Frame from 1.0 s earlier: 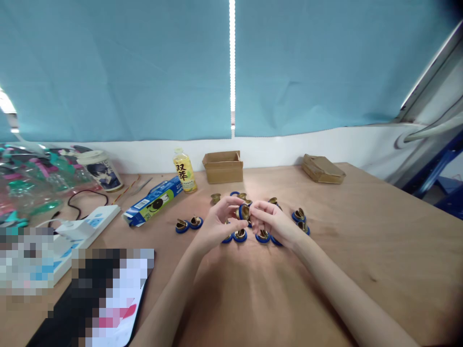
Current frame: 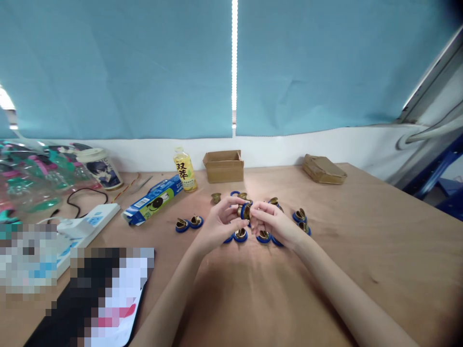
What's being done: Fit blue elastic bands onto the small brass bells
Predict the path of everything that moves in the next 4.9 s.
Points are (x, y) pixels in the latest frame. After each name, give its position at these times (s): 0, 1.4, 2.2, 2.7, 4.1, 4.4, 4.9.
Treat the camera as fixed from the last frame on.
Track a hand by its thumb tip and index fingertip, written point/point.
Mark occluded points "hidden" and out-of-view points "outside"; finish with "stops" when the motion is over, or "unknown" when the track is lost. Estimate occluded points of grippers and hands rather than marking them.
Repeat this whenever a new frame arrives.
brass bell with blue band: (245, 211) (243, 209) (248, 211) (248, 210) (241, 207) (204, 202) (210, 214)
left hand: (250, 224)/(246, 205) (248, 212)/(252, 205) (253, 216)/(258, 205) (251, 214)/(254, 203) (247, 215)/(240, 203) (212, 204)/(207, 196) (211, 217)/(212, 212)
right hand: (252, 211)/(254, 217) (248, 206)/(251, 217) (251, 209)/(257, 218) (249, 209)/(254, 217) (255, 208)/(258, 201) (257, 206)/(258, 205) (259, 210)/(255, 211)

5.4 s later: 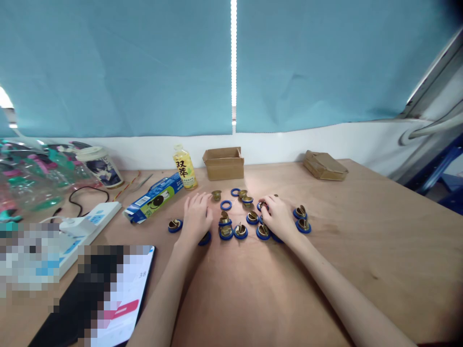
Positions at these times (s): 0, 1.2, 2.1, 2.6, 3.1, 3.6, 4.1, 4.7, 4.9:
small brass bell: (243, 194) (246, 189) (243, 208) (245, 207) (248, 205) (251, 209) (248, 216) stops
blue elastic band: (226, 205) (219, 205) (235, 206) (240, 206) (249, 200) (251, 204) (248, 210) stops
left hand: (206, 209)/(211, 197) (220, 209)/(221, 211) (243, 211)/(232, 196) (245, 208)/(241, 201) (243, 204)/(246, 196) (246, 210)/(249, 205) (243, 212)/(247, 214) (244, 214)/(246, 217) (246, 212)/(250, 215)
right hand: (265, 206)/(259, 205) (247, 190)/(244, 191) (249, 212)/(246, 212) (247, 218)/(242, 213) (255, 207)/(249, 201) (257, 208)/(247, 204) (254, 215)/(250, 220) (255, 217)/(253, 223) (257, 214)/(255, 220)

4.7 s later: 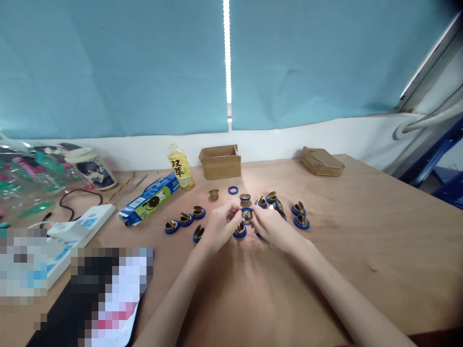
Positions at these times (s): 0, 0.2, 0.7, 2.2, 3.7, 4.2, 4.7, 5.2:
small brass bell: (247, 215) (248, 214) (249, 212) (246, 212) (237, 205) (207, 196) (210, 202) (210, 202)
blue elastic band: (247, 210) (248, 208) (246, 210) (246, 214) (236, 205) (205, 197) (208, 204) (208, 204)
left hand: (241, 213)/(244, 215) (243, 211)/(247, 213) (248, 217)/(251, 202) (241, 207)/(250, 202) (243, 207)/(241, 196) (218, 201)/(209, 188) (220, 208)/(212, 198) (219, 208)/(212, 197)
right hand: (252, 215)/(251, 221) (254, 212)/(252, 219) (253, 206)/(251, 216) (251, 211)/(244, 210) (249, 212)/(245, 208) (249, 203)/(245, 204) (226, 200)/(227, 195) (224, 203)/(225, 197)

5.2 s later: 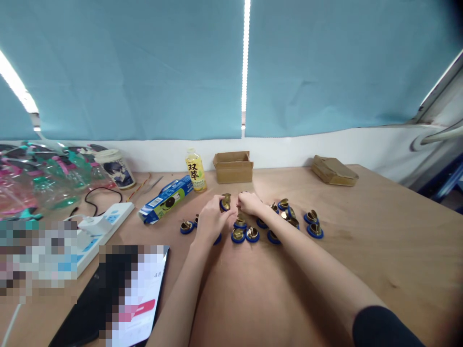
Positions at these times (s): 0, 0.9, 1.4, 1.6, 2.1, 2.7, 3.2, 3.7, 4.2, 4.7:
right hand: (237, 206)/(237, 201) (246, 209)/(236, 206) (245, 211)/(236, 208) (245, 211)/(236, 209) (243, 210)/(238, 211) (239, 204)/(242, 206) (235, 210)/(238, 206) (237, 213)/(238, 208) (239, 209)/(241, 211) unknown

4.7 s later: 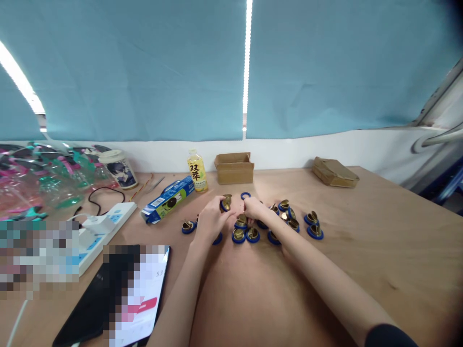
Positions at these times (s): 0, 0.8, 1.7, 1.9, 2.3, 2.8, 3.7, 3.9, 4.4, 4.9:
small brass bell: (225, 205) (226, 204) (265, 218) stops
blue elastic band: (223, 207) (224, 206) (264, 219) (264, 219) (264, 220) (262, 219) (266, 217) stops
left hand: (233, 210)/(227, 200) (235, 210)/(228, 199) (276, 229)/(267, 210) (275, 230)/(266, 210) (271, 229)/(268, 211) (269, 226)/(270, 211) (264, 224)/(268, 215) (265, 227)/(269, 219) (264, 227)/(267, 220) (265, 227)/(264, 217)

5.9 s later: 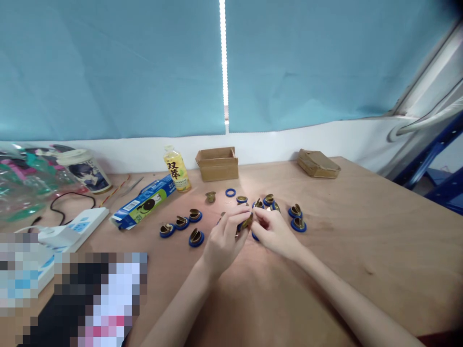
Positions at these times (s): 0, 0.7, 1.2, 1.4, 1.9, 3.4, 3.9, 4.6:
small brass bell: (247, 222) (207, 211) (207, 222) (206, 223) (201, 224) stops
blue elastic band: (247, 217) (208, 210) (208, 220) (207, 223) (198, 227) stops
small brass bell: (210, 198) (210, 198) (210, 198) (210, 198) (210, 198) (232, 198) (234, 203) (235, 210)
blue elastic band: (230, 193) (230, 193) (230, 193) (230, 193) (227, 189) (236, 204) (244, 206) (245, 205)
left hand: (247, 225)/(251, 217) (217, 213)/(210, 202) (217, 219)/(204, 222) (214, 222)/(204, 221) (204, 211)/(199, 209) (233, 209)/(229, 192) (237, 210)/(233, 200) (245, 219)/(236, 209)
right hand: (250, 222)/(261, 229) (255, 206)/(267, 220) (255, 210)/(263, 221) (256, 206)/(259, 216) (222, 194)/(224, 189) (236, 195)/(239, 200) (246, 202)/(248, 203) (251, 200)/(248, 202)

